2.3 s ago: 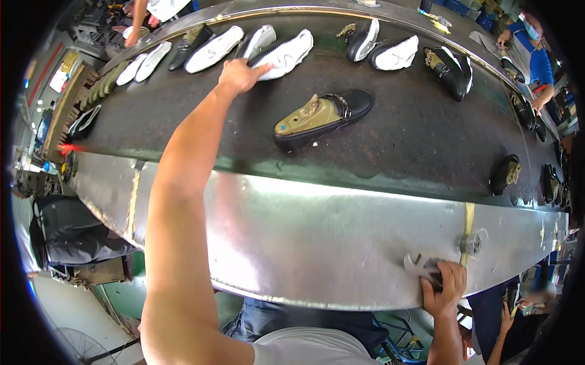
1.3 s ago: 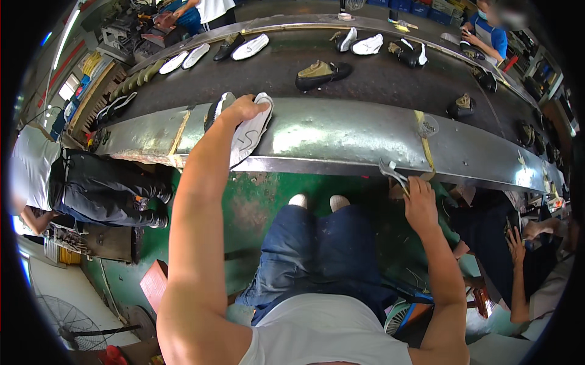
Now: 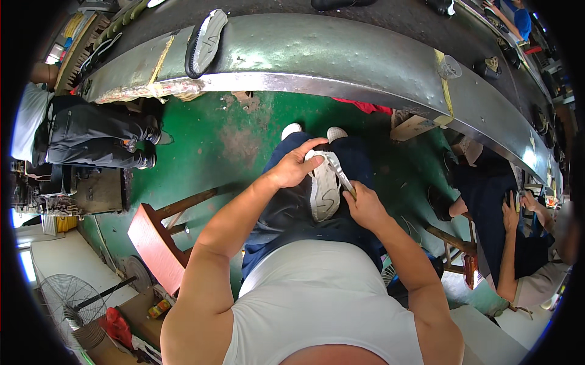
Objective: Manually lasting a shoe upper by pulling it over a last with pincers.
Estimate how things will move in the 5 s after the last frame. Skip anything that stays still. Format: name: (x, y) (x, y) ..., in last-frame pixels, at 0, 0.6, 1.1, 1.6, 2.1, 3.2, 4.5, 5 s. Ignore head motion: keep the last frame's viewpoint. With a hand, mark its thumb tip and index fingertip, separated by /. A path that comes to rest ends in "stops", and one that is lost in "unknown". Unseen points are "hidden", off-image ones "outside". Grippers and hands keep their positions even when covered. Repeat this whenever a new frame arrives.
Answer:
metal lasting pincers: (340, 173) (358, 163) (351, 163) (366, 184) (340, 197) (358, 158) (382, 185) (350, 198)
black shoe on last, white insole: (324, 185) (327, 182) (328, 181) (334, 181) (334, 180) (332, 171) (336, 174) (331, 193)
left hand: (320, 158)/(326, 140) (329, 149)/(331, 140) (320, 177)/(320, 169) (323, 209)/(314, 175) (317, 180)/(321, 176) (330, 182)/(334, 160) (347, 170)/(349, 134) (316, 174)/(326, 172)
right hand: (347, 193)/(351, 188) (358, 179)/(358, 186) (340, 189)/(356, 178) (365, 205)/(372, 192) (359, 211)/(359, 201) (364, 180)/(369, 176) (371, 205)/(370, 196) (361, 215)/(360, 194)

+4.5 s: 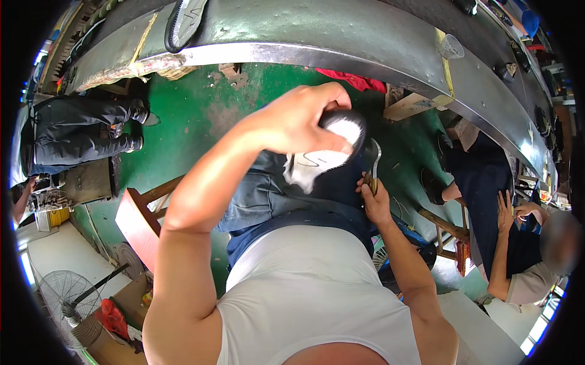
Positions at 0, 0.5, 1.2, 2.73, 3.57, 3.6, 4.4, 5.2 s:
metal lasting pincers: (375, 164) (341, 177) (335, 173) (334, 192) (338, 195) (338, 197) (347, 192) (351, 173)
black shoe on last, white insole: (325, 151) (320, 172) (321, 167) (322, 170) (328, 170) (328, 171) (324, 168) outside
left hand: (338, 146)/(340, 107) (304, 151)/(316, 149) (319, 149)/(316, 142) (332, 157)/(331, 153) (331, 177)/(326, 156) (331, 177)/(325, 154) (317, 198)/(302, 157) outside
right hand: (363, 185)/(362, 176) (353, 196)/(352, 174) (332, 193)/(334, 192) (354, 206)/(349, 184) (354, 205)/(355, 195) (354, 206)/(355, 196) (353, 212)/(360, 209) (356, 181)/(349, 192)

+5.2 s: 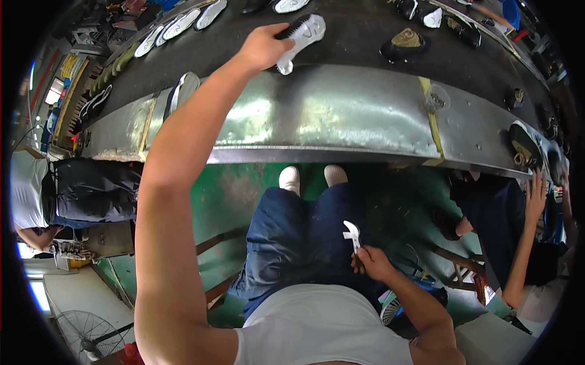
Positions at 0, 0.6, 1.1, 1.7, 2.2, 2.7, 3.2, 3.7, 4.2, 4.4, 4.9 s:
metal lasting pincers: (355, 242) (358, 238) (361, 237) (333, 239) (338, 239) (339, 234) (334, 241) (375, 251) (345, 247) (342, 259) (336, 268)
black shoe on last, white insole: (298, 40) (294, 53) stops
black shoe on last, white insole: (182, 94) (179, 115) (297, 235) (314, 242) (316, 240) (317, 239) (315, 242) (319, 257) (328, 257) (325, 265) (323, 268)
left hand: (292, 43)/(289, 28) (184, 83)/(178, 86) (283, 216)/(278, 190) (306, 222)/(307, 202) (311, 215)/(314, 198) (316, 215)/(322, 202) (316, 219)/(319, 204) (319, 290)/(310, 255) (307, 242)/(309, 230) (319, 243)/(316, 245) (310, 256)/(310, 254)
right hand: (359, 250)/(354, 259) (361, 245)/(354, 255) (355, 258)/(355, 258) (335, 264)/(331, 259) (341, 257)/(336, 254) (333, 247)/(336, 252) (337, 261)/(343, 254) (345, 288)/(358, 261) (331, 284)/(339, 245) (328, 288)/(337, 253) (323, 293)/(330, 260)

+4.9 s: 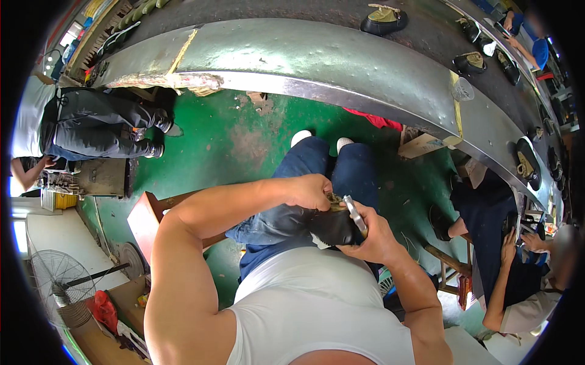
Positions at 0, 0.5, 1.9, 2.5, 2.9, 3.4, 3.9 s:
metal lasting pincers: (356, 215) (401, 154) (342, 213) (361, 205) (372, 178) (347, 202) (385, 209)
black shoe on last, white insole: (333, 224) (356, 192) (342, 197) (350, 195) (346, 195) (347, 196) (346, 174)
left hand: (326, 205)/(325, 204) (341, 217)/(344, 180) (319, 181)/(328, 187) (336, 197)/(341, 178) (339, 201)/(351, 181) (330, 208)/(324, 186) (345, 174)/(343, 144)
right hand: (337, 242)/(352, 205) (367, 191)/(381, 168) (350, 230)/(356, 223) (371, 217)/(375, 208) (372, 201)/(374, 198) (356, 215)/(360, 211) (372, 227)/(373, 219)

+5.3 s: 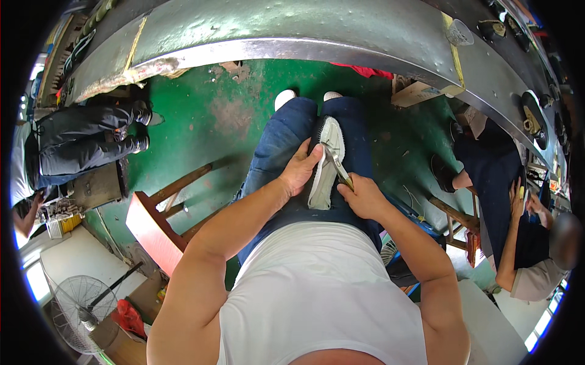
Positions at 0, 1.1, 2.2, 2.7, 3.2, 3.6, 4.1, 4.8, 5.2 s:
metal lasting pincers: (340, 168) (358, 151) (344, 206) (354, 181) (365, 172) (367, 178) (406, 60) (415, 58) (423, 76)
black shoe on last, white insole: (326, 162) (325, 163) (330, 161) (334, 159) (334, 64) (328, 34) outside outside outside
left hand: (321, 143)/(319, 138) (337, 154)/(320, 145) (331, 175)/(311, 142) (331, 194)/(308, 149) (298, 77)/(345, 67) (300, 22)/(345, 27) outside outside outside
right hand: (339, 186)/(346, 183) (361, 169)/(367, 177) (366, 215)/(369, 209) (355, 197)/(363, 195) (366, 187)/(370, 195) (365, 193)/(372, 194) (412, 81)/(429, 66) (422, 69)/(436, 54) (429, 82)/(440, 67)

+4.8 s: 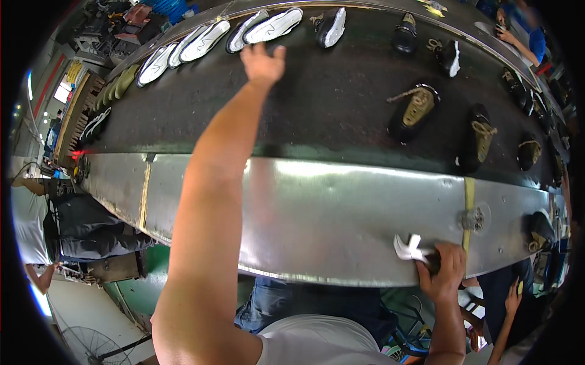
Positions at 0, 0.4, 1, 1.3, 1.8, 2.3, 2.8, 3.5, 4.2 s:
metal lasting pincers: (416, 252) (419, 272) (403, 241) (405, 235) (367, 316) (340, 320) (351, 327) (343, 319) (363, 310)
black shoe on last, white insole: (272, 26) (278, 27) (231, 157) (226, 235) (277, 301) (321, 350) (318, 340) (321, 339) (329, 332)
black shoe on last, white insole: (246, 30) (253, 25) (203, 139) (191, 193) (189, 216) stops
left hand: (284, 49)/(261, 41) (269, 33)/(245, 36) (200, 170)/(183, 164) (223, 248)/(195, 209) (295, 258)/(285, 226) (327, 320)/(330, 299) (318, 309)/(320, 290) (324, 311)/(328, 293) (327, 312)/(327, 295)
right hand: (420, 263)/(438, 246) (423, 277)/(439, 259) (412, 255)/(429, 240) (412, 249)/(429, 235) (350, 336)/(361, 321) (341, 328)/(341, 316) (349, 340)/(349, 336) (343, 332)/(350, 324) (345, 329)/(362, 320)

